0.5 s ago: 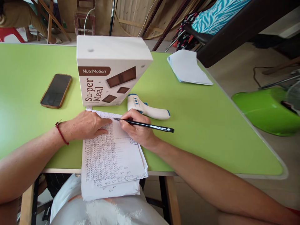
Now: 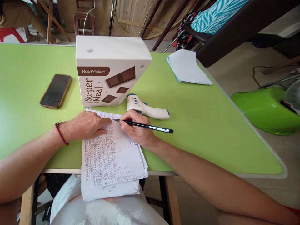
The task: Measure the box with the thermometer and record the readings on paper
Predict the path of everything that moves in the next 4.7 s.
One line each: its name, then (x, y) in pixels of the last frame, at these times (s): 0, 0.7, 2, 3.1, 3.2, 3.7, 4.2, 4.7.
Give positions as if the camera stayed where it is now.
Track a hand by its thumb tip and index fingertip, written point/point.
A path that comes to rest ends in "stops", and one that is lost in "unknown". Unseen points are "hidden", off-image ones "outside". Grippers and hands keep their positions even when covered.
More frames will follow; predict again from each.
black pen: (142, 125) (143, 125) (144, 125) (151, 130) (145, 133) (111, 139) stops
white and blue infrared thermometer: (144, 108) (144, 108) (144, 108) (144, 108) (144, 108) (144, 108) (143, 102) (166, 116)
white NutriMotion Super Meal box: (111, 72) (111, 72) (111, 72) (111, 72) (111, 72) (111, 72) (106, 74) (119, 87)
left hand: (103, 130)/(108, 123) (103, 130)/(108, 124) (103, 130)/(106, 123) (102, 130)/(106, 123) (102, 130)/(106, 123) (91, 89)/(72, 73) (95, 97)/(84, 80) (102, 104)/(93, 90)
right hand: (121, 122)/(125, 125) (122, 121)/(125, 125) (122, 121)/(127, 124) (130, 119)/(129, 122) (130, 119)/(128, 122) (132, 125)/(123, 124) (144, 114)/(143, 104) (140, 134)/(132, 116)

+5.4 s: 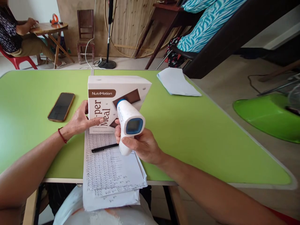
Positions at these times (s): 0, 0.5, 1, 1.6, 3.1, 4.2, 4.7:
black pen: (109, 147) (109, 147) (109, 147) (109, 147) (144, 130) (137, 134) (138, 135)
white and blue infrared thermometer: (128, 125) (129, 126) (128, 126) (137, 112) (135, 119) stops
white NutriMotion Super Meal box: (116, 104) (116, 104) (115, 103) (103, 90) (109, 91) stops
left hand: (104, 122)/(98, 106) (104, 122)/(99, 105) (105, 122)/(100, 107) (96, 111)/(87, 91) (105, 137)/(107, 135) stops
right hand: (121, 139)/(118, 132) (120, 142)/(118, 135) (119, 142)/(117, 134) (132, 128)/(131, 114) (124, 132)/(123, 131) (120, 133)/(123, 136) (121, 133)/(123, 136)

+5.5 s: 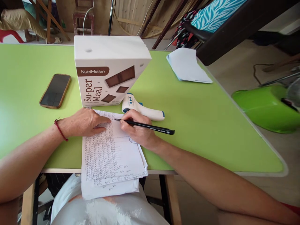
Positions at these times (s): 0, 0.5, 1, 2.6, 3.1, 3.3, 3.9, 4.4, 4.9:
black pen: (143, 126) (145, 125) (147, 124) (108, 141) stops
white and blue infrared thermometer: (139, 108) (139, 108) (139, 108) (135, 107) (139, 113) (132, 109) stops
white NutriMotion Super Meal box: (110, 72) (110, 72) (110, 72) (106, 75) (115, 85) stops
left hand: (103, 127)/(108, 124) (102, 128)/(109, 123) (102, 128)/(110, 123) (93, 96)/(66, 58) (98, 100)/(67, 66) (97, 99)/(69, 66) (100, 100)/(73, 65) (100, 101)/(75, 65) (100, 104)/(78, 62)
right hand: (121, 122)/(125, 126) (123, 121)/(126, 125) (124, 120)/(128, 124) (139, 116)/(137, 108) (128, 135)/(128, 126) (123, 128)/(121, 119) (122, 127)/(120, 117) (122, 128)/(119, 117) (123, 131)/(118, 117)

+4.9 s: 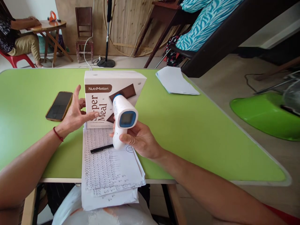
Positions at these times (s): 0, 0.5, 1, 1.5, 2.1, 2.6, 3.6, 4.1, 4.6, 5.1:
black pen: (105, 148) (105, 148) (105, 148) (111, 145) (143, 131) (138, 134) (139, 134) (139, 135) (139, 135) (141, 134)
white and blue infrared thermometer: (123, 121) (135, 116) (136, 118) stops
white NutriMotion Super Meal box: (112, 98) (103, 91) (103, 91) stops
left hand: (99, 116)/(81, 82) (92, 109)/(70, 77) (92, 105)/(66, 79) (101, 117)/(100, 101) (102, 127)/(103, 113) (103, 132)/(103, 135) (105, 141)/(102, 137) stops
right hand: (118, 138)/(115, 126) (136, 128)/(131, 114) (138, 126)/(135, 121) (122, 145)/(121, 145) (124, 132)/(125, 132) (118, 133)/(122, 134) stops

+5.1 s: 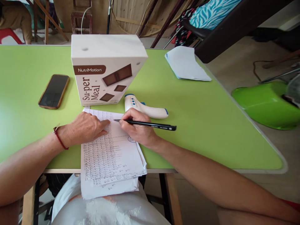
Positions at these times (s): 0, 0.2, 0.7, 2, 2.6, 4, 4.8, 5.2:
black pen: (144, 124) (144, 124) (145, 124) (113, 135) stops
white and blue infrared thermometer: (142, 108) (142, 108) (142, 108) (142, 108) (139, 106) (147, 114) (148, 116) hidden
white NutriMotion Super Meal box: (107, 71) (107, 71) (107, 71) (107, 71) (107, 73) (119, 89) (120, 89) (118, 86)
left hand: (105, 130)/(102, 125) (104, 131)/(102, 125) (104, 130)/(102, 126) (103, 128)/(103, 122) (94, 102)/(70, 59) (106, 112)/(81, 58) (106, 113)/(85, 61) (103, 109)/(88, 64)
right hand: (121, 121)/(125, 124) (120, 122)/(124, 124) (121, 121)/(126, 124) (125, 131)/(124, 133) (143, 116)/(139, 110) (125, 134)/(127, 128) (125, 133)/(126, 129) (134, 135)/(131, 126)

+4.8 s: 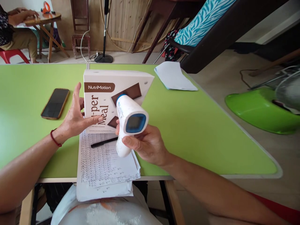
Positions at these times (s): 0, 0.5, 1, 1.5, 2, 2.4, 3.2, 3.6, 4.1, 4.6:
black pen: (108, 141) (108, 141) (108, 141) (108, 141) (114, 121) (140, 126) (131, 129) stops
white and blue infrared thermometer: (129, 124) (134, 122) (130, 112) (129, 114) stops
white NutriMotion Super Meal box: (114, 101) (113, 98) (99, 88) (101, 88) stops
left hand: (103, 122)/(83, 79) (99, 118)/(86, 81) (91, 110)/(69, 74) (86, 103)/(62, 73) (113, 136)/(110, 136) (104, 141)/(104, 142) (104, 142)/(101, 144) stops
right hand: (119, 140)/(121, 136) (126, 141)/(125, 133) (129, 120)/(128, 113) (129, 122)/(125, 115) (126, 130)/(128, 132) (120, 127)/(121, 126) (116, 128)/(118, 131) stops

